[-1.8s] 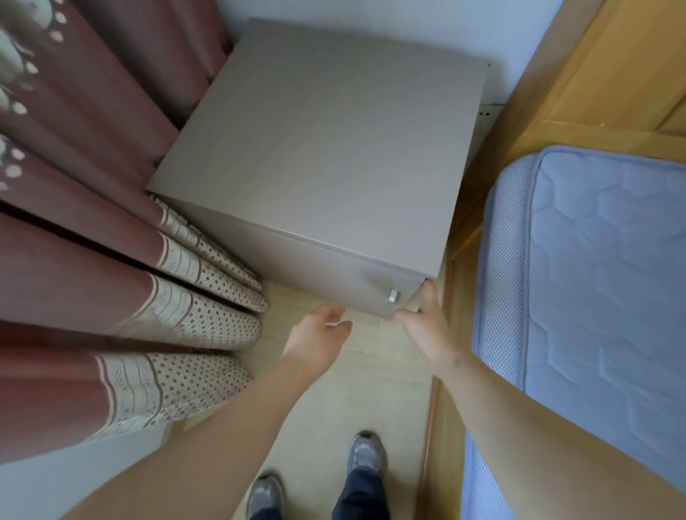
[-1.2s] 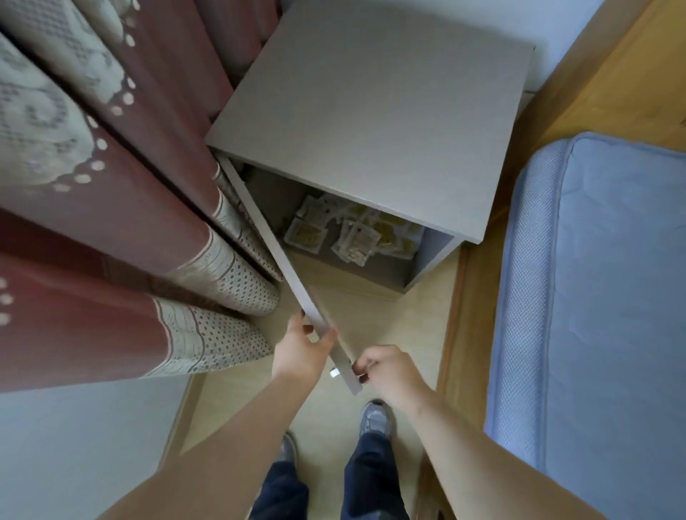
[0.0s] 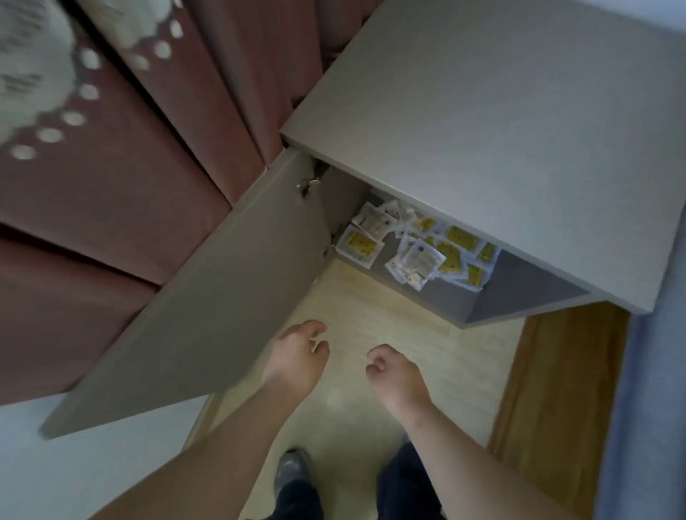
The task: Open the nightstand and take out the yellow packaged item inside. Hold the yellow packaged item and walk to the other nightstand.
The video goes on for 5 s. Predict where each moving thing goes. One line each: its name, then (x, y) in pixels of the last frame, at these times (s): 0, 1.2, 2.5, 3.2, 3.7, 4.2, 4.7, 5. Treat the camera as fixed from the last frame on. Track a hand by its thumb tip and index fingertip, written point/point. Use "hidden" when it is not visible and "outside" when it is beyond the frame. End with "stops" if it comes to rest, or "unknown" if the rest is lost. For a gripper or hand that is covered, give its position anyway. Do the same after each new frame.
stack of yellow-and-white packets: (416, 263) (411, 261) (391, 262) (371, 272) (378, 271) (365, 287) (248, 303) hidden
left hand: (321, 339)/(325, 321) (373, 272)/(374, 245) (366, 249)/(364, 241) (372, 255)/(380, 263) (375, 251)/(377, 256) (361, 266)/(357, 273) (239, 243)/(249, 275) outside
right hand: (372, 362)/(365, 349) (391, 279)/(407, 243) (405, 261)/(410, 253) (375, 284)/(373, 259) (380, 266)/(384, 259) (367, 282)/(370, 279) (277, 272)/(286, 263) outside

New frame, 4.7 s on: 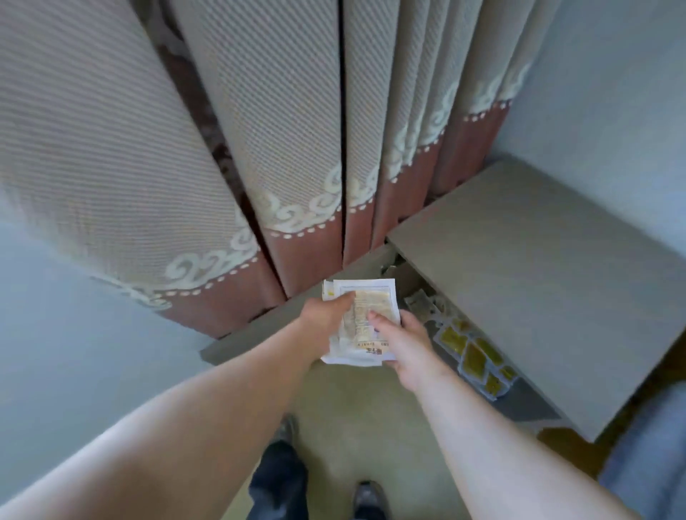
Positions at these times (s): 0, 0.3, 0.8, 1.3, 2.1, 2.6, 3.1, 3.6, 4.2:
stack of yellow-and-white packets: (360, 322) (202, 346) outside hidden hidden hidden hidden hidden hidden
left hand: (352, 292)/(347, 309) (179, 312)/(191, 326) outside unknown
right hand: (366, 314)/(370, 311) (201, 334)/(211, 327) outside unknown

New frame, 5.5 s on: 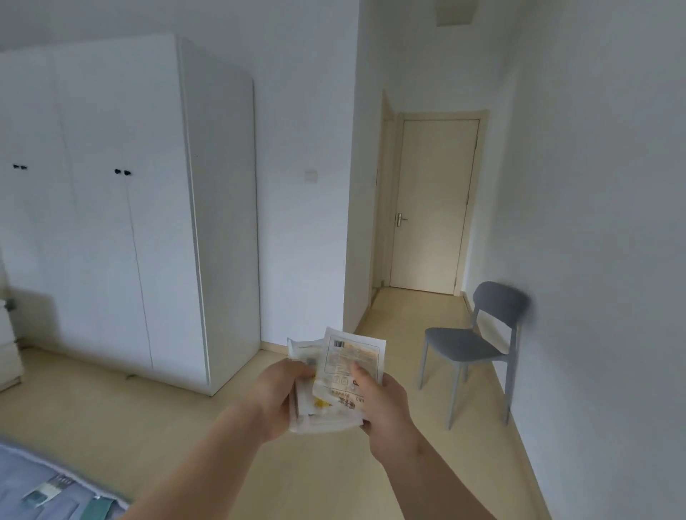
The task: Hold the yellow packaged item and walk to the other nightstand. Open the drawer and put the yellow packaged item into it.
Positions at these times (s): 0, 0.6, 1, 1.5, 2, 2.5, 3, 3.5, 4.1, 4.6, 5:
stack of yellow-and-white packets: (333, 381) (279, 290) (244, 271) (194, 259) (108, 260) (33, 264) outside outside outside outside outside
left hand: (310, 375)/(328, 369) (265, 282)/(273, 286) (231, 267)/(237, 270) (182, 257)/(185, 261) (93, 258)/(97, 260) (11, 265)/(11, 267) outside outside outside outside outside
right hand: (347, 364)/(345, 371) (290, 278)/(290, 285) (252, 261)/(253, 267) (201, 250)/(201, 254) (117, 253)/(116, 256) (53, 249)/(50, 248) outside outside outside outside outside

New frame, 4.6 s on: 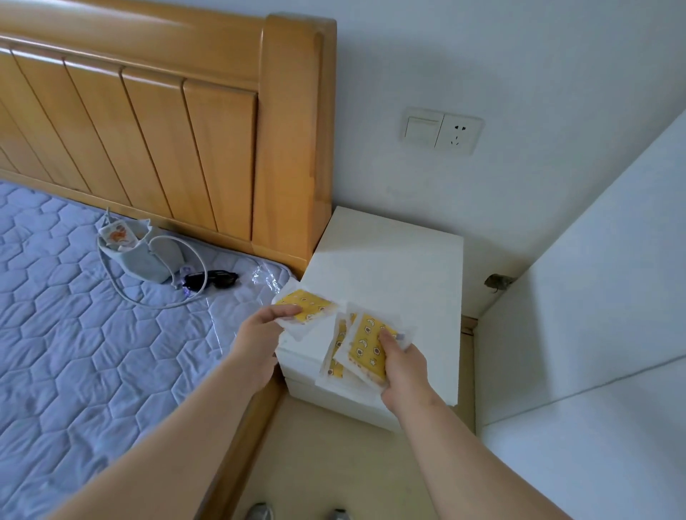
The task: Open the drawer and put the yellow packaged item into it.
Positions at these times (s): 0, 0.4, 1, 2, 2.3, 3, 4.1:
stack of yellow-and-white packets: (345, 338) (319, 380) (305, 357) (273, 355) (271, 372) (254, 382) (312, 437)
white nightstand drawer: (348, 395) (348, 395) (348, 395) (348, 395) (371, 394) (351, 429) (335, 477)
left hand: (283, 331)/(299, 314) (302, 371)/(315, 378) (303, 353)/(286, 349) (272, 351)/(271, 347) (265, 368)/(267, 364) (249, 376)/(258, 367) (308, 425)/(308, 421)
right hand: (377, 329)/(372, 334) (325, 362)/(322, 361) (334, 348)/(330, 354) (299, 358)/(293, 350) (326, 393)/(327, 368) (325, 406)/(327, 395) (312, 435)/(317, 427)

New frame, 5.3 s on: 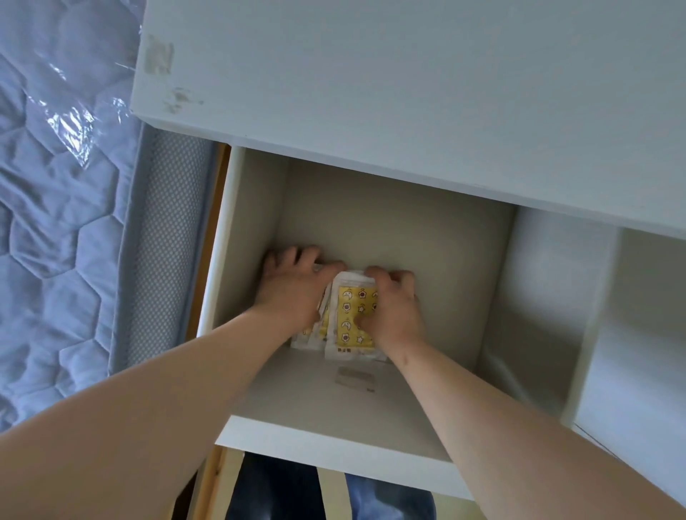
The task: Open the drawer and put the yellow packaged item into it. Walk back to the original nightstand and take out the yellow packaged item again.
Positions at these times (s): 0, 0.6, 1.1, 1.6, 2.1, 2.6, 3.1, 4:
stack of yellow-and-white packets: (343, 314) (319, 307) (328, 321) outside hidden hidden hidden hidden
left hand: (324, 306)/(344, 257) (300, 276)/(307, 235) (299, 306)/(306, 247) outside unknown
right hand: (364, 315)/(363, 271) (329, 310)/(340, 255) (330, 324)/(359, 248) outside unknown

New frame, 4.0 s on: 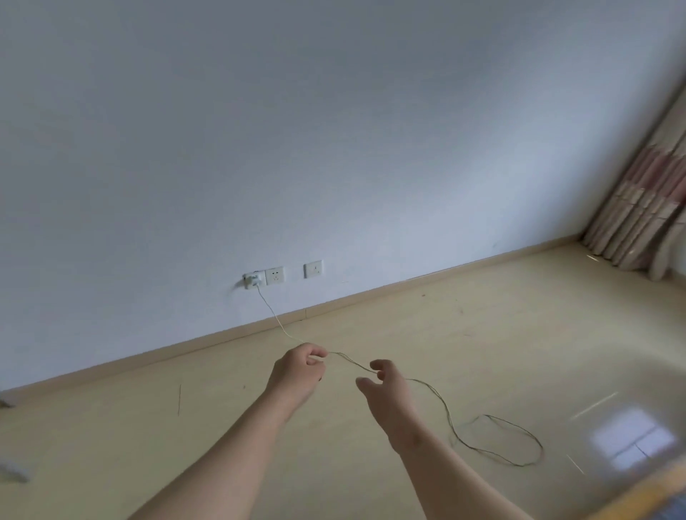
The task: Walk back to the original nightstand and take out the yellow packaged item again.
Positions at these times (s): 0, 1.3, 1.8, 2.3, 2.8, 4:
left hand: (320, 362)/(329, 352) (491, 171)/(497, 171) (587, 171)/(593, 171) (684, 177)/outside outside outside
right hand: (362, 377)/(369, 361) (502, 178)/(508, 180) (602, 174)/(609, 178) outside outside outside

